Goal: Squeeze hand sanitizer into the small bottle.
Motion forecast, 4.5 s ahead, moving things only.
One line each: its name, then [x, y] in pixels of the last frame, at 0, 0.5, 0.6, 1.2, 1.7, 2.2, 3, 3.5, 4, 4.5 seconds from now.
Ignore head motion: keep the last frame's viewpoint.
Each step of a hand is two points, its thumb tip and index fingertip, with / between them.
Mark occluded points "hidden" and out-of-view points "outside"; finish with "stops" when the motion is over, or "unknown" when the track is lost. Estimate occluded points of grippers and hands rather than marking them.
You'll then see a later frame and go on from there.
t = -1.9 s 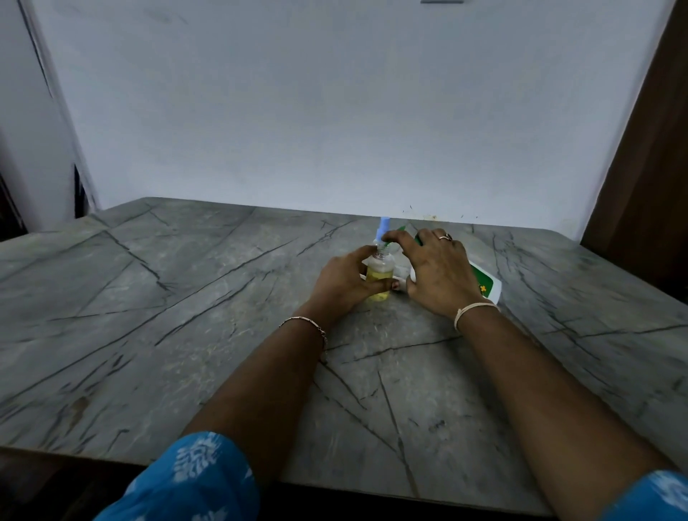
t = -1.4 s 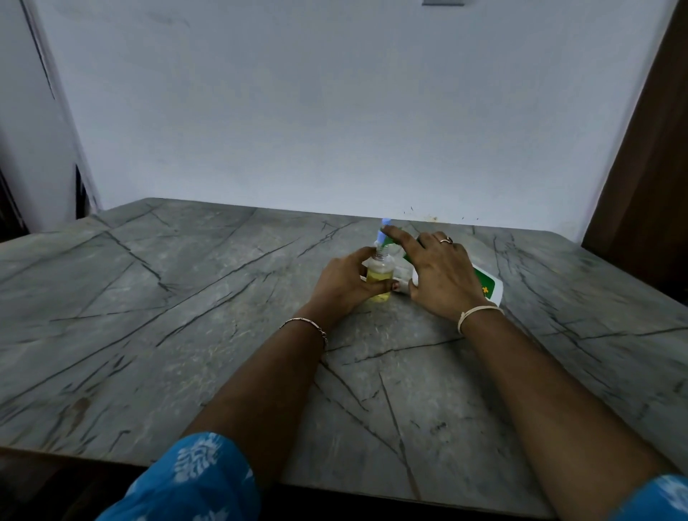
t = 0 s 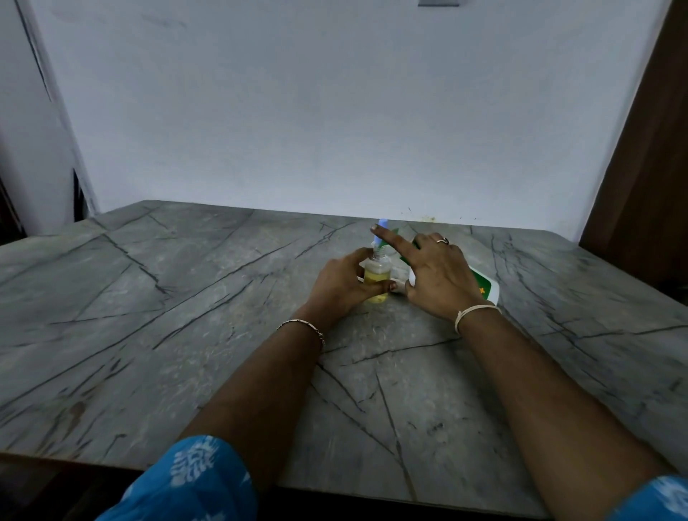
right hand: [399, 278]/[382, 219] [398, 277]/[384, 231] [398, 278]/[384, 230] [397, 277]/[386, 231] [398, 279]/[388, 233] [395, 290]/[379, 226] [400, 285]/[381, 233] [400, 279]/[383, 234] [401, 280]/[383, 234] [391, 284]/[376, 227]

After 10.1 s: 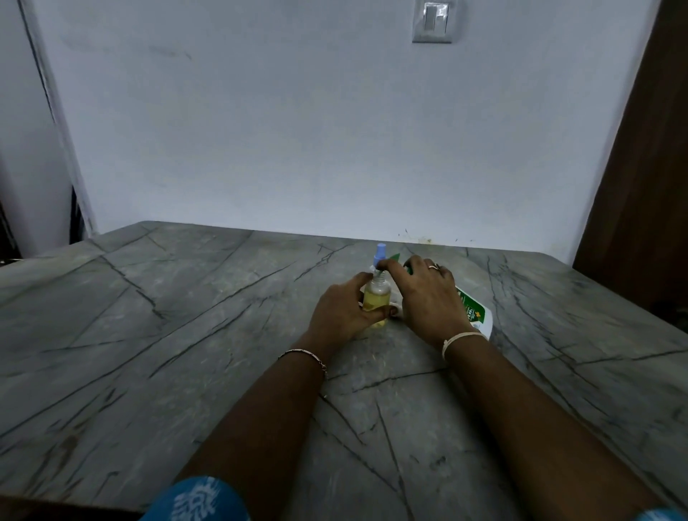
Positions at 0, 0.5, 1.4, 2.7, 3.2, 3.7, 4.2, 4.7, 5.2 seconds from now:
right hand: [395, 300]/[383, 257] [394, 299]/[380, 256] [395, 300]/[382, 258] [393, 302]/[382, 258] [393, 301]/[383, 256] [396, 300]/[381, 256] [391, 301]/[379, 257] [393, 298]/[379, 256] [404, 289]/[393, 238]

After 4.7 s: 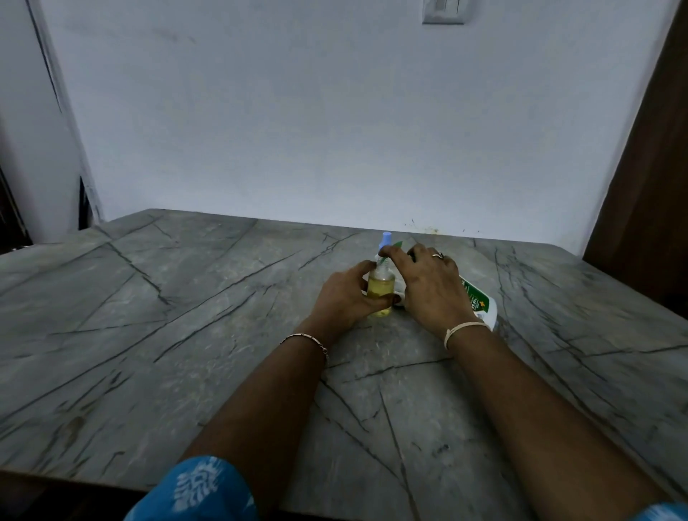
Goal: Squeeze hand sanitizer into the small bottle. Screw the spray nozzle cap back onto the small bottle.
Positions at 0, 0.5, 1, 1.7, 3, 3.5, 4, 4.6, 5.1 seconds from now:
white sanitizer bottle with green pump: [447, 290] [448, 285] [469, 277] [476, 274] stops
small clear bottle of yellow liquid: [381, 290] [381, 291] [381, 290] [378, 290] [354, 286] [358, 287] [374, 291] [380, 293] [380, 294]
white spray nozzle cap with tube: hidden [403, 300] [403, 300] [403, 300] [396, 297] [415, 246] [421, 232] [435, 221] [432, 213]
left hand: [398, 295]/[378, 261] [402, 297]/[379, 263] [403, 300]/[384, 257] [396, 304]/[377, 280] [366, 300]/[352, 273] [368, 300]/[354, 276] [384, 304]/[370, 280] [386, 307]/[379, 283] [387, 307]/[379, 282]
right hand: [398, 287]/[385, 244] [410, 278]/[399, 226] [448, 242]/[489, 205] [446, 238]/[499, 207] [398, 295]/[397, 287] [406, 247]/[411, 238] [413, 237]/[419, 225] [428, 225]/[428, 203] [429, 221]/[438, 199]

